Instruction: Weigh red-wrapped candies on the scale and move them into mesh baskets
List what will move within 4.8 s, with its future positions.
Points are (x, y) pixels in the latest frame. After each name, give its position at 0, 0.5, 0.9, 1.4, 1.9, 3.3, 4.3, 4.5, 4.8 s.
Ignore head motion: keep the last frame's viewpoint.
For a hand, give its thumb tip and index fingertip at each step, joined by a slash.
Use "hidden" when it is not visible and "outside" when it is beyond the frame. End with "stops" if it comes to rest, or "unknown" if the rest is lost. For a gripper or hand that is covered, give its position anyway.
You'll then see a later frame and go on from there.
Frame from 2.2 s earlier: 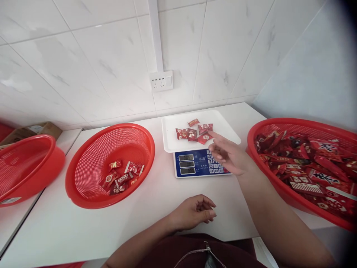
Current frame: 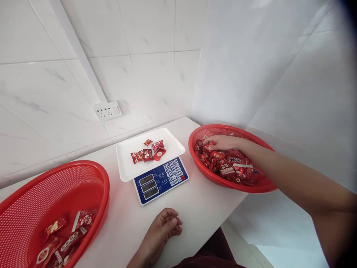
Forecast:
red mesh basket: (51, 217) (51, 217) (51, 217) (51, 217) (19, 221) (27, 209) outside stops
red mesh basket: outside outside outside outside outside outside outside outside (59, 219)
left hand: (177, 218)/(177, 216) (177, 222)/(176, 218) (179, 224)/(178, 220) (176, 221)/(175, 218) (97, 214)/(95, 205) outside outside unknown
right hand: (208, 148)/(205, 147) (169, 148)/(164, 143) (176, 205)/(172, 204) (168, 206)/(169, 212) (169, 207)/(167, 210) stops

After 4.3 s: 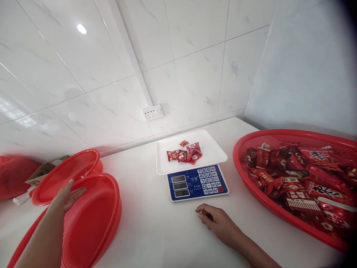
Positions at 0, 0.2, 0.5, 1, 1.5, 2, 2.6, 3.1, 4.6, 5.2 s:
red mesh basket: (78, 223) (94, 209) (117, 187) (116, 180) stops
dark red patterned candy: (172, 156) (172, 156) (172, 156) (172, 156) (171, 157) (118, 182) stops
dark red candy packet: (182, 156) (182, 156) (182, 156) (182, 156) (182, 156) (182, 156) (169, 150) (105, 199) stops
small orange-red square candy: (184, 144) (184, 144) (184, 144) (184, 144) (184, 144) (184, 144) hidden hidden (165, 144) (119, 191)
red candy with white emblem: hidden hidden hidden (191, 159) (191, 159) (191, 159) (184, 157) (178, 155) (119, 199) (119, 199)
red and white candy packet: (194, 148) (194, 148) (194, 148) (194, 148) (194, 148) (194, 148) (194, 148) (194, 148) (194, 148) (184, 144)
right hand: (199, 214)/(195, 215) (198, 214)/(196, 214) (198, 214)/(196, 215) (198, 215)/(195, 214) (199, 215)/(196, 215) (192, 178)/(189, 176) (165, 154)/(165, 152) (176, 156)/(174, 156) (164, 147)/(162, 142) (177, 148)/(175, 142)

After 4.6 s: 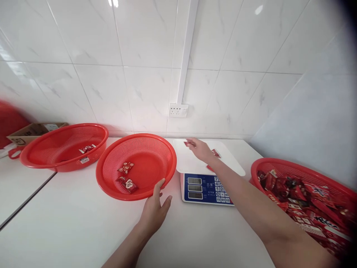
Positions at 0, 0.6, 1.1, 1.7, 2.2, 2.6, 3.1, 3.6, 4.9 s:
small orange-red square candy: (187, 143) (130, 175) stops
red and white candy packet: (215, 153) (206, 148) (125, 160) stops
red candy with round logo: (211, 167) (211, 167) (214, 166) (141, 173) stops
square red packet with white picture: hidden hidden hidden hidden hidden hidden (288, 174) (269, 159) (188, 149)
left hand: (169, 196)/(163, 181) (169, 195)/(164, 180) (170, 196)/(164, 181) (169, 193)/(162, 178) (176, 196)/(172, 181) (211, 200)/(211, 192) (233, 192)/(233, 187) (221, 185)/(219, 179) (204, 174)/(198, 166)
right hand: (190, 144)/(186, 140) (202, 150)/(199, 144) (217, 168)/(207, 164) (192, 167)/(185, 151) (266, 182)/(263, 175) unknown

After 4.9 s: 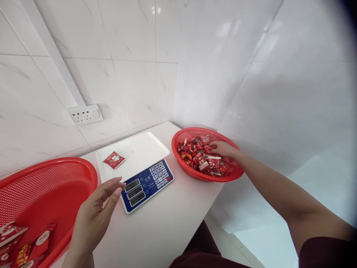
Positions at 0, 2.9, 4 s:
red packet with white lettering: hidden (188, 158) (148, 149)
left hand: (120, 189)/(118, 179) (124, 195)/(124, 183) (113, 205)/(117, 188)

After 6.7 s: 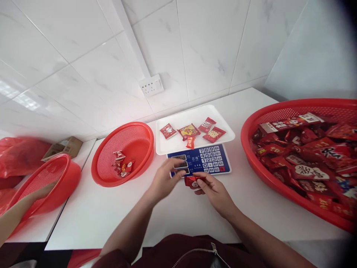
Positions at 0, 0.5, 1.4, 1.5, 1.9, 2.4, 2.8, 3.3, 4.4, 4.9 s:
red mesh basket: (42, 188) (42, 188) (42, 188) (42, 188) (42, 188) (42, 188) (42, 188) (42, 188) (54, 230) hidden
red packet with cream label: (214, 134) (214, 134) (214, 134) (214, 134) (214, 134) (214, 134) (193, 129) stops
red candy with round white mark: (192, 181) (194, 184) (191, 189) (190, 190) (190, 189) (189, 189) (189, 189) (187, 193) (187, 190) (189, 188)
left hand: (185, 171)/(184, 162) (191, 130)/(187, 121) (199, 123)/(192, 118) (190, 119)/(181, 114) (190, 124)/(184, 116) (194, 132)/(192, 121) (195, 134)/(193, 125) (142, 167)/(142, 151) (87, 171)/(84, 163) unknown
right hand: (197, 178)/(192, 175) (198, 179)/(194, 175) (195, 183)/(191, 179) (194, 184)/(190, 180) (193, 184)/(190, 180) (192, 184)/(189, 181) (192, 185)/(189, 181) (190, 187)/(187, 184) (188, 187)/(187, 183) (190, 185)/(188, 181)

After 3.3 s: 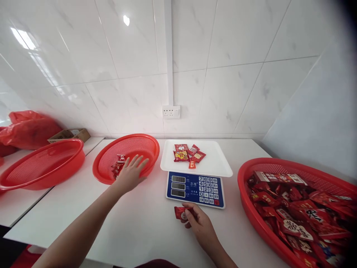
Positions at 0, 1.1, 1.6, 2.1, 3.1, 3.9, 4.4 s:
red mesh basket: (44, 165) (53, 205) hidden hidden (116, 174) stops
red and yellow candy packet: (181, 156) (181, 156) (181, 156) (181, 156) (179, 157) (111, 181) (111, 181)
left hand: (144, 175)/(149, 161) (93, 161)/(92, 154) unknown

